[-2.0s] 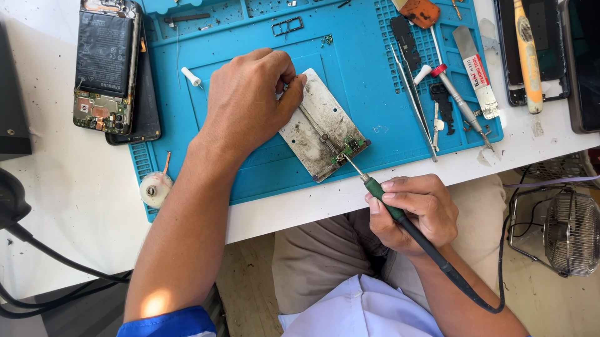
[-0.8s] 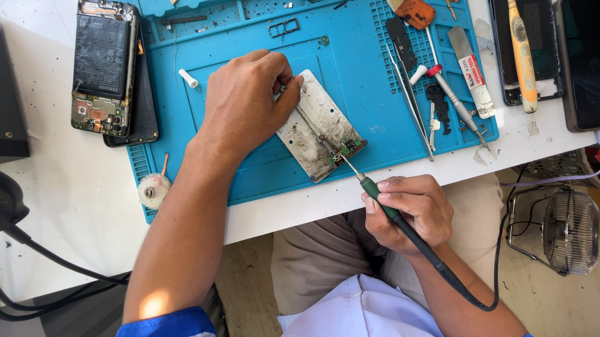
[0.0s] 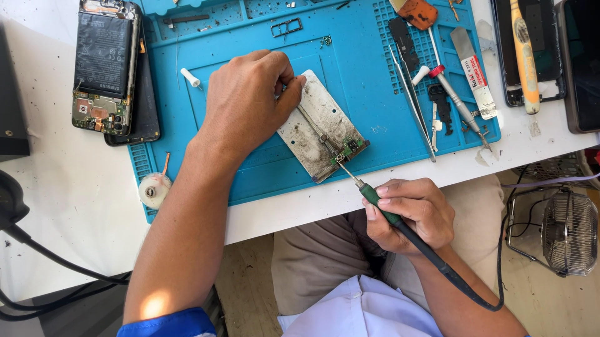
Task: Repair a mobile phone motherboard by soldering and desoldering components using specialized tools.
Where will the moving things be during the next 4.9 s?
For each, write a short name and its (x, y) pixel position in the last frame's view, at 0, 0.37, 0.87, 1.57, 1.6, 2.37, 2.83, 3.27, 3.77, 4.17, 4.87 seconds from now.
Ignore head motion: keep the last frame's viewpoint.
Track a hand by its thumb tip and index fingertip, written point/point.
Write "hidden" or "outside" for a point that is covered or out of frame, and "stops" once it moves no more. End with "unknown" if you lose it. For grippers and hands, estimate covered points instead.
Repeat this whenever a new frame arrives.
green and black soldering iron: (394, 219) (394, 219) (394, 219) (394, 220) (394, 220) (394, 219) (395, 219) (400, 216) (396, 215) (397, 216) (426, 212)
left hand: (302, 79)/(286, 88) (302, 80)/(286, 88) (302, 80)/(286, 87) (303, 80)/(287, 87) (303, 80)/(287, 87) (302, 81)/(286, 87) (303, 80)/(288, 87) (303, 81)/(288, 87) (303, 80)/(287, 87) (304, 83)/(288, 86) (311, 133)/(307, 116)
right hand: (373, 206)/(386, 202) (372, 204)/(385, 202) (373, 205)/(386, 202) (373, 206)/(386, 203) (373, 205)/(386, 203) (373, 205)/(386, 203) (374, 206)/(386, 203) (381, 201)/(395, 200) (375, 198)/(392, 200) (376, 198)/(392, 200) (406, 200)/(418, 201)

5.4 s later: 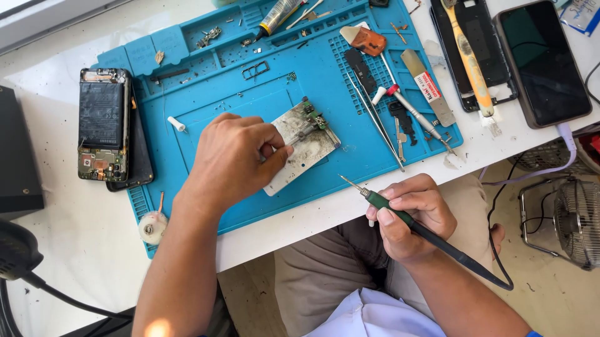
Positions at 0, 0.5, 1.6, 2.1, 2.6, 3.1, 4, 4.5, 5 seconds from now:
green and black soldering iron: (406, 219) (406, 217) (408, 210) (405, 209) (385, 212) (389, 216) (401, 209) (383, 202) (365, 211)
metal clamp holder with small green circuit board: (293, 143) (302, 168) (300, 174) (320, 190) (323, 193) (339, 205) (313, 185) (320, 189) (326, 190)
left hand: (290, 147)/(275, 155) (297, 167)/(279, 182) (267, 132)/(267, 136) (269, 167)/(267, 171) (280, 181)/(269, 182) (286, 190)/(286, 191) (256, 164)/(251, 174) (263, 179)/(248, 187) (274, 189)/(267, 182)
right hand: (386, 210)/(396, 208) (385, 207)/(397, 208) (388, 201)/(403, 202) (384, 199)/(399, 198) (361, 202)/(378, 198) (370, 208)/(385, 202) (383, 197)/(396, 194) (361, 193)/(377, 188) (344, 202)/(360, 198)

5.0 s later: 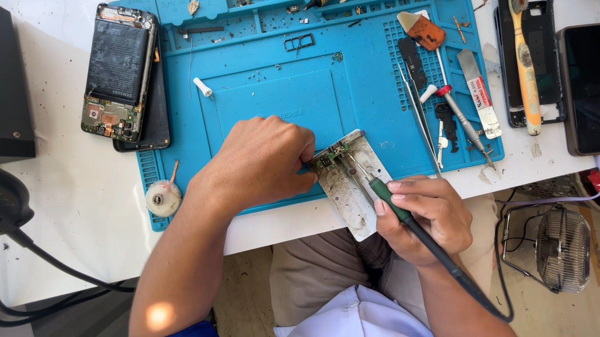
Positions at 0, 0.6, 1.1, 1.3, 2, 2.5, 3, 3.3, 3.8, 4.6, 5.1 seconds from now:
left hand: (300, 175)/(294, 167) (329, 191)/(291, 163) (329, 201)/(302, 162) stops
right hand: (380, 201)/(400, 200) (379, 197)/(399, 195) (382, 197)/(402, 193) (379, 194)/(397, 193) (375, 194)/(393, 194) (374, 193)/(392, 194) (375, 193)/(393, 194) (375, 193)/(393, 193) (375, 192)/(394, 193) (372, 197)/(387, 191) (373, 195)/(388, 190)

